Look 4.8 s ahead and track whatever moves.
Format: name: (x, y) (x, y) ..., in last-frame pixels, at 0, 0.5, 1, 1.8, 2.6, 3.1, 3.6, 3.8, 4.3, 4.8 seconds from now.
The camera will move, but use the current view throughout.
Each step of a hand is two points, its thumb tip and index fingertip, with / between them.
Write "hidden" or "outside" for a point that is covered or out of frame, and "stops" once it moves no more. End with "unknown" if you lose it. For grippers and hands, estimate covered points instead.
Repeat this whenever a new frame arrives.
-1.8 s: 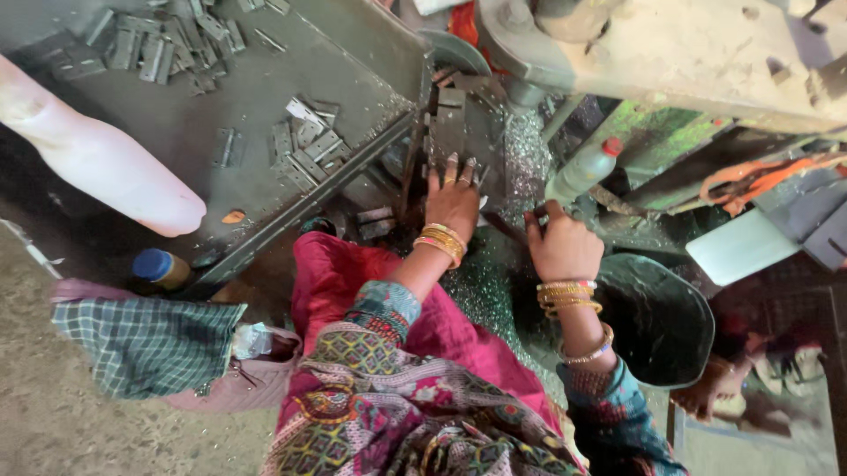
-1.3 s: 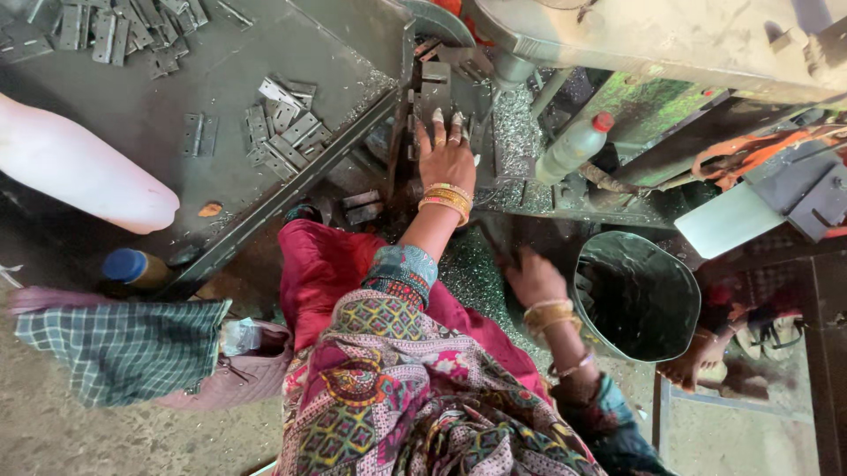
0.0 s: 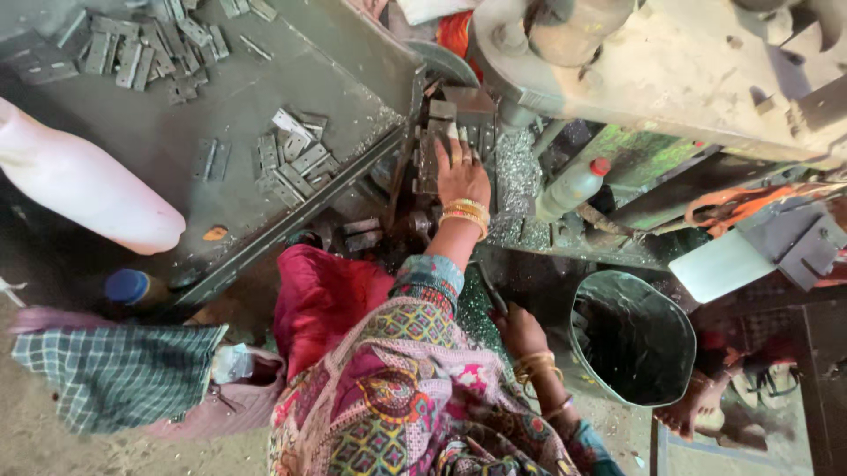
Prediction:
dark metal lever handle: (490, 290) (493, 280) (499, 273) (502, 273) (504, 266) (502, 242) (504, 244) (503, 245) (506, 268) (505, 260)
steel butt hinge: (446, 145) (443, 136) (445, 134) (449, 134) (452, 122) (455, 107) (461, 108) (458, 112) (456, 108) (452, 109)
left hand: (475, 167)/(468, 151) (473, 164)/(468, 148) (473, 161)/(472, 143) (481, 167)/(473, 152) (474, 144)/(472, 128) (468, 135)/(470, 127) (470, 138)/(475, 131) (473, 134)/(481, 119) (475, 134)/(471, 130) (465, 144)/(467, 134)
right hand: (498, 299)/(511, 301) (495, 300)/(503, 296) (504, 295)/(517, 288) (503, 295)/(519, 288) (505, 288)/(524, 280) (504, 263)/(528, 252) (512, 268)/(531, 255) (513, 273)/(533, 260) (513, 296)/(525, 294) (513, 287)/(530, 280)

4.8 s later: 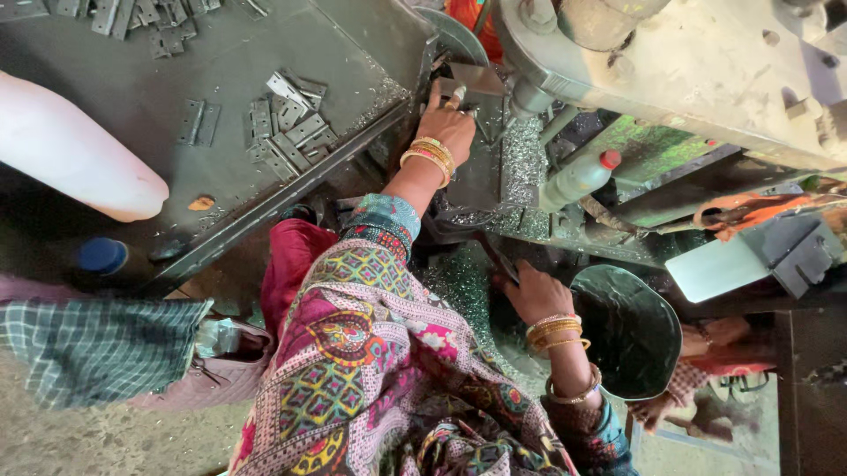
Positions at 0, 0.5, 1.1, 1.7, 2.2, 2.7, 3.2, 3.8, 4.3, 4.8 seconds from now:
dark metal lever handle: (498, 258) (498, 259) (493, 236) (491, 241) (489, 244) (482, 271) (488, 267) (488, 254) (483, 258) (482, 251)
shiny steel butt hinge: hidden hidden (286, 99) (516, 233) (436, 172) (440, 154) (441, 139) (436, 148) (433, 152) (430, 143)
left hand: (460, 135)/(463, 124) (449, 127)/(447, 102) (306, 120)/(310, 102) (504, 231)/(502, 215) (467, 194)/(455, 172) (476, 176)/(463, 161) (464, 168)/(460, 153) (466, 174)/(454, 162) (460, 171)/(453, 161) (457, 173)/(447, 174)
right hand: (505, 286)/(522, 278) (502, 281)/(521, 264) (507, 244)/(522, 233) (520, 244)/(512, 245) (493, 263)/(513, 252) (486, 292)/(496, 297) (488, 283)/(499, 286) (493, 276)/(513, 284) (490, 281)/(504, 287) (484, 281)/(498, 283)

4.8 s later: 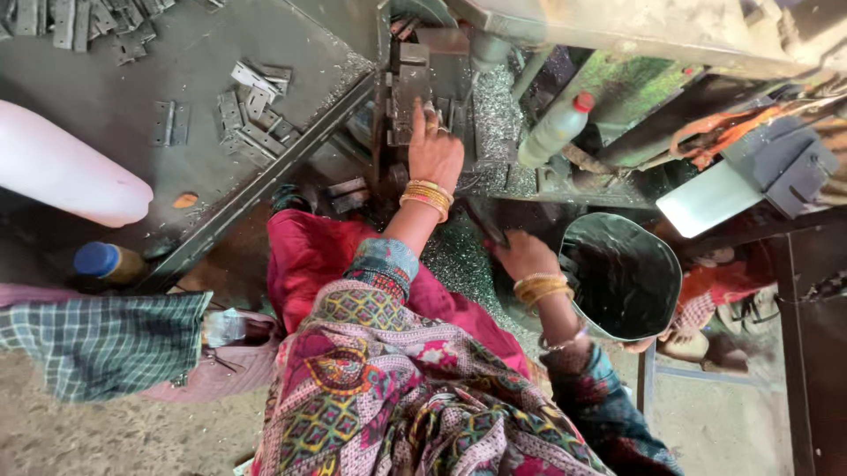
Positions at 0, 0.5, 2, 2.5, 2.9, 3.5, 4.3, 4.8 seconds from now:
dark metal lever handle: (484, 225) (482, 241) (476, 246) (480, 216) (485, 212) (485, 216) (485, 237) (478, 248)
shiny steel butt hinge: (418, 119) (420, 117) (416, 99) (419, 150) (429, 135) (427, 133) (427, 120) (423, 111)
left hand: (449, 148)/(440, 150) (452, 137)/(445, 136) (449, 127)/(446, 109) (453, 169)/(456, 158) (456, 154)/(455, 142) (457, 156)/(450, 143) (454, 145)/(448, 132) (454, 133)/(448, 114)
right hand: (489, 255)/(504, 255) (485, 262)/(500, 268) (482, 267)/(494, 260) (495, 204)/(512, 204) (499, 214)/(516, 208) (497, 218)/(514, 211) (490, 260)/(500, 265) (481, 269)/(490, 263)

